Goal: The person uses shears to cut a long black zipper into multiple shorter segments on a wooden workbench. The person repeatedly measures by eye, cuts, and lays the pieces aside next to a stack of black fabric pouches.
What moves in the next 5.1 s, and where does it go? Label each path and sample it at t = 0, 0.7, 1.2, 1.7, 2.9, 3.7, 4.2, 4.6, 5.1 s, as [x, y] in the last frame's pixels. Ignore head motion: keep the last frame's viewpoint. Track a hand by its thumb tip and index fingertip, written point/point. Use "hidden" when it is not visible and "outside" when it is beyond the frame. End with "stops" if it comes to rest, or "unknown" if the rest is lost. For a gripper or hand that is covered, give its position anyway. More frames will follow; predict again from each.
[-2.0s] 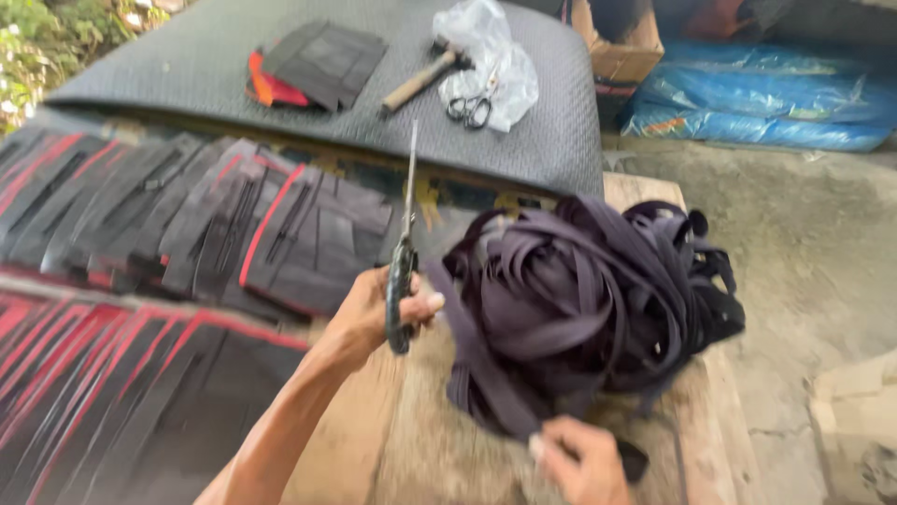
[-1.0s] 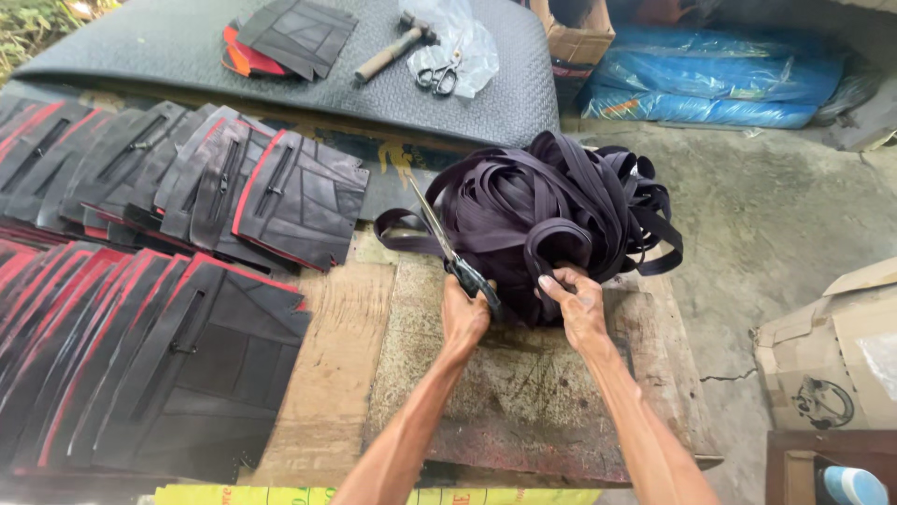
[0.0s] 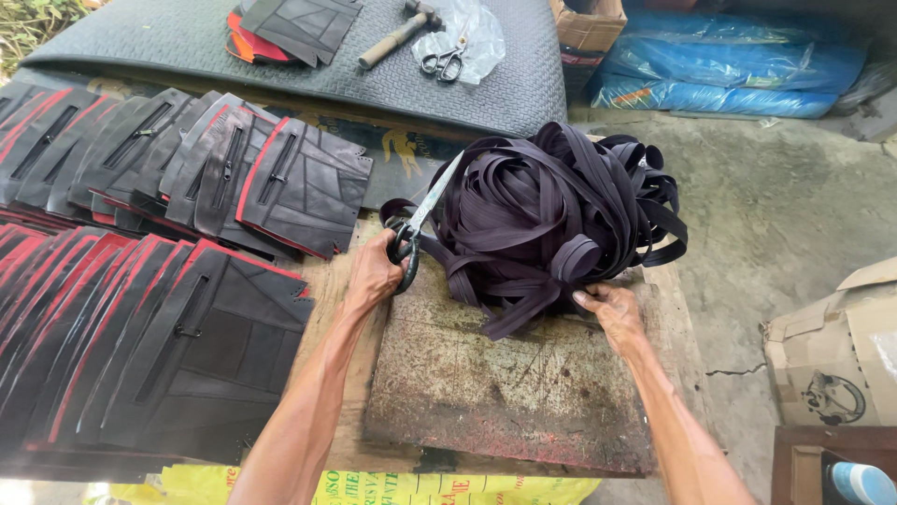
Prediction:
large black-handled shears: [415, 224] [395, 225] [294, 247] [380, 292] [495, 86] [410, 241] [311, 277] [327, 338] [300, 325]
tangled bundle of black zipper tape: [554, 222] [550, 222] [563, 211] [553, 203] [563, 203] stops
long black zipper strip: hidden hidden hidden [556, 315] [854, 207] [493, 353] [438, 349] [479, 344] [479, 352]
left hand: [407, 251]/[398, 246] [396, 256]/[380, 247] [344, 286]/[342, 282] [406, 314]/[400, 314] [525, 132]/[512, 132] [429, 306]/[437, 280] [315, 340]/[300, 318] [319, 387]/[314, 371] [289, 377]/[289, 365]
right hand: [576, 299]/[577, 289] [607, 302]/[612, 295] [826, 172]/[832, 155] [562, 328]/[565, 318] [846, 235]/[851, 237] [493, 347]/[497, 329] [545, 364]/[540, 353] [583, 349]/[568, 331] [581, 361]/[567, 344]

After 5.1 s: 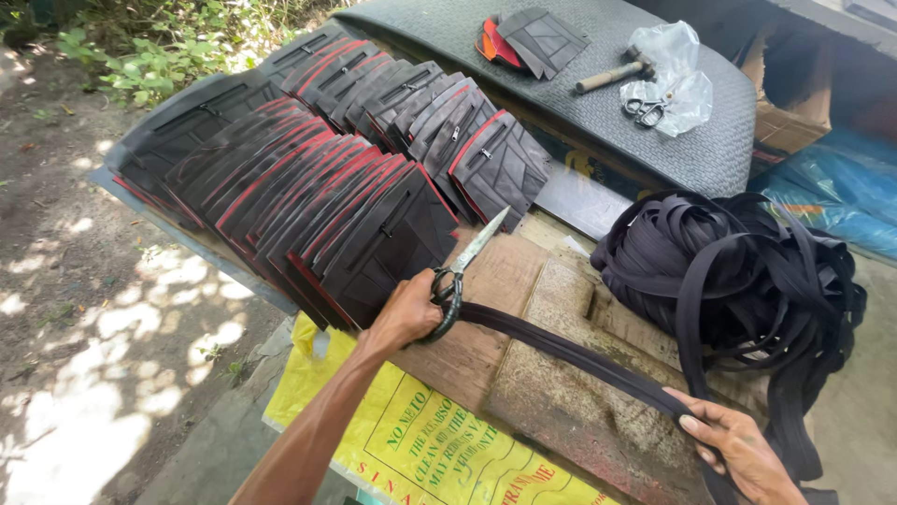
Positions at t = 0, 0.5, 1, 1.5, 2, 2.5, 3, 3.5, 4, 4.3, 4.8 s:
large black-handled shears: [457, 269] [452, 283] [453, 290] [485, 292] [453, 300] [456, 307] [459, 309] [467, 309] [442, 321] [436, 426] [427, 417]
long black zipper strip: [589, 362] [580, 390] [579, 404] [616, 404] [584, 420] [582, 422] [585, 423] [594, 428] stops
left hand: [434, 304]/[434, 296] [438, 319]/[430, 307] [427, 315]/[427, 305] [474, 333]/[458, 320] [445, 342]/[427, 331] [448, 348]/[434, 336] [450, 350]/[437, 337] [450, 343]/[446, 330] [448, 364]/[435, 361] [448, 456]/[441, 466] [431, 445]/[424, 457]
right hand: [680, 420]/[668, 401] [709, 452]/[707, 448] [726, 488]/[723, 486] [786, 492]/[791, 493] outside outside stops

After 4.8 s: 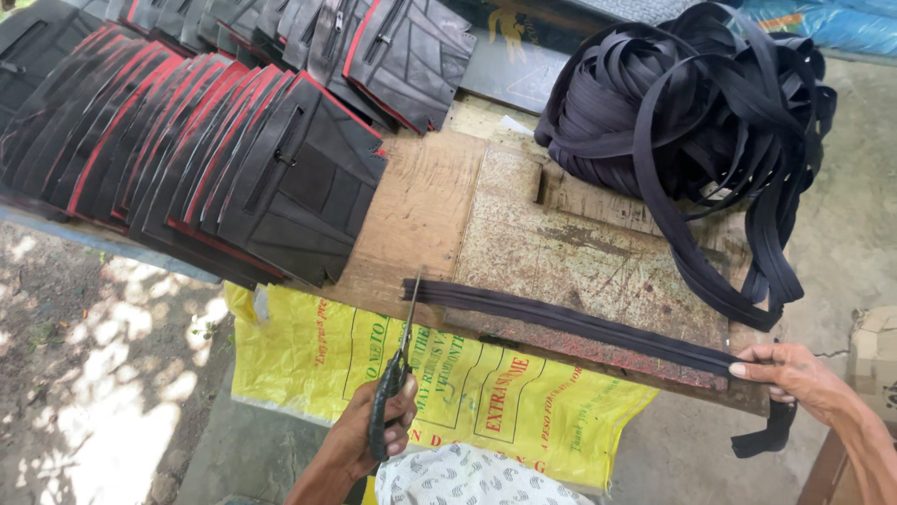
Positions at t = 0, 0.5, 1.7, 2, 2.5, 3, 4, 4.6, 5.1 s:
large black-handled shears: [401, 358] [388, 343] [712, 452] [719, 446] [727, 446] [522, 296] [375, 195] [416, 215] [485, 212]
long black zipper strip: [582, 324] [562, 328] [581, 326] [581, 327] [794, 452] [806, 428] [797, 420] [791, 412] [640, 319]
short black zipper segment: hidden hidden hidden hidden [589, 305] [589, 305] [523, 279] [542, 287] [556, 278]
left hand: [410, 384]/[408, 395] [382, 396]/[395, 386] outside/[711, 486] outside/[720, 474] outside/[725, 484] [527, 349]/[513, 333] [385, 229]/[368, 220] [416, 247]/[402, 236] [500, 263]/[482, 245]
right hand: [737, 371]/[736, 370] [741, 380]/[740, 375] [762, 392]/[760, 390] [765, 392]/[760, 388] [765, 400]/[764, 400] [760, 375]/[767, 367] [681, 351]/[682, 341] [687, 332]/[685, 327] [638, 329]/[647, 303]

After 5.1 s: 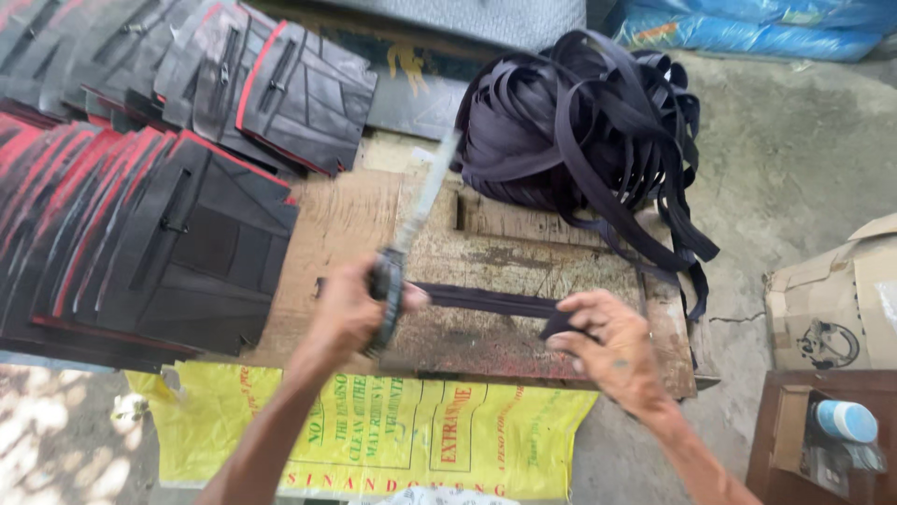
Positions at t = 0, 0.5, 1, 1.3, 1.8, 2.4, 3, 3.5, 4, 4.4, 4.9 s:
large black-handled shears: [398, 250] [465, 262] [358, 251] [330, 218] [330, 222] [337, 226] [328, 227] [331, 228] [317, 210] [533, 373] [629, 360]
long black zipper strip: [561, 327] [504, 331] [554, 354] [544, 295] [515, 294] [512, 289] [485, 287] [485, 289] [484, 279] [506, 252] [529, 246]
left hand: [421, 298]/[401, 282] [473, 319]/[452, 297] [376, 296]/[353, 282] [354, 269]/[329, 257] [323, 261]/[310, 249] [319, 251]/[315, 247] [321, 257]/[308, 250] [324, 256]/[311, 252] [324, 232]/[308, 224] [530, 422]/[542, 403] [631, 427]/[632, 395]
right hand: [561, 337]/[564, 311] [517, 349]/[518, 323] [699, 378]/[711, 379] [714, 321]/[719, 323] [663, 308]/[668, 306] [649, 304]/[655, 299] [638, 305]/[641, 301] [638, 306]/[643, 302] [638, 296]/[641, 295] [659, 293]/[657, 286] [674, 296]/[671, 287]

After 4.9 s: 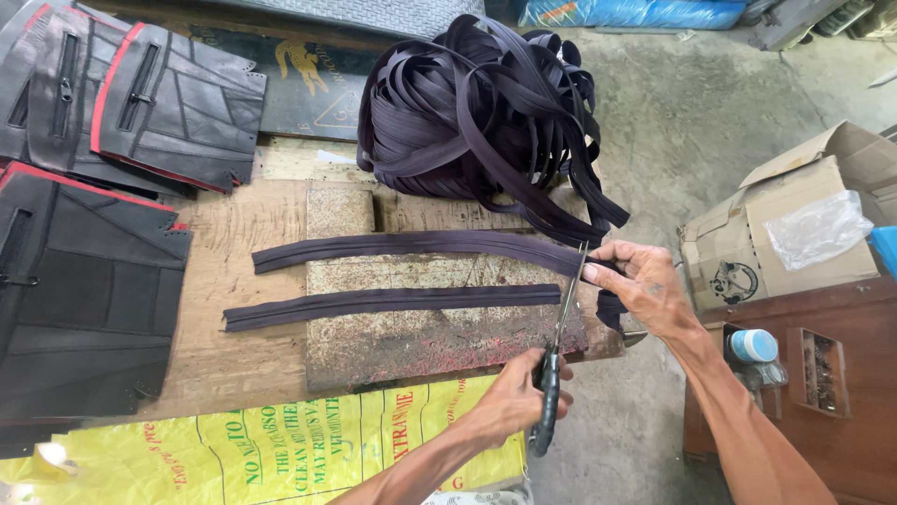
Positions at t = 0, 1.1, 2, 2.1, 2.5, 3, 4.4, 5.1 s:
large black-handled shears: [556, 341] [452, 298] [485, 283] [481, 280] [491, 289] [475, 279] [454, 288] [407, 241]
long black zipper strip: [448, 241] [560, 342] [539, 305] [536, 304] [520, 335] [541, 311] [496, 360] [517, 309]
left hand: [565, 406]/[564, 374] [471, 338]/[470, 322] [517, 327]/[501, 310] [513, 325]/[497, 307] [509, 341]/[496, 324] [501, 336]/[480, 316] [469, 331]/[458, 320] [432, 280]/[429, 275]
right hand: [588, 273]/[585, 265] [608, 286]/[593, 268] [574, 308]/[585, 304] [566, 314]/[575, 305] [531, 336]/[515, 312] [562, 283]/[551, 289] [486, 376]/[493, 353] [536, 325]/[525, 271]

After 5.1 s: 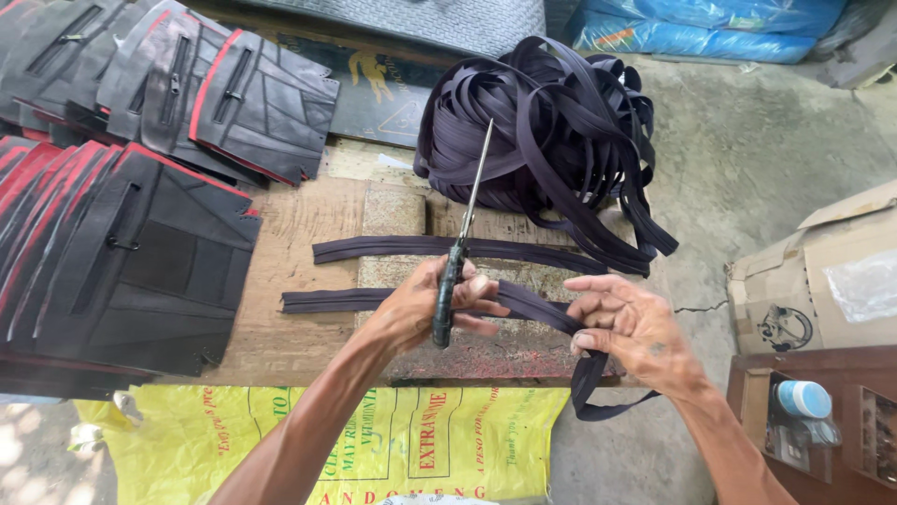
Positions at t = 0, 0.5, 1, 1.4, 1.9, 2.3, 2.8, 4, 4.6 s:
large black-handled shears: [460, 245] [458, 248] [336, 196] [296, 225] [297, 233] [299, 235] [300, 237] [293, 235] [225, 134]
long black zipper strip: [561, 320] [569, 325] [511, 260] [452, 279] [449, 281] [450, 284] [445, 285] [440, 290] [452, 257]
left hand: [481, 284]/[476, 280] [476, 297]/[457, 282] [356, 250]/[332, 235] [281, 261]/[273, 254] [280, 260]/[270, 254] [281, 263]/[275, 253] [281, 262]/[272, 256] [281, 264]/[270, 253] [280, 186]/[264, 179]
right hand: [579, 337]/[570, 284] [634, 355]/[623, 332] [658, 283]/[660, 277] [597, 281]/[599, 277] [590, 282]/[593, 278] [589, 282]/[593, 278] [585, 286]/[589, 280] [604, 303]/[608, 299] [610, 277]/[611, 277]

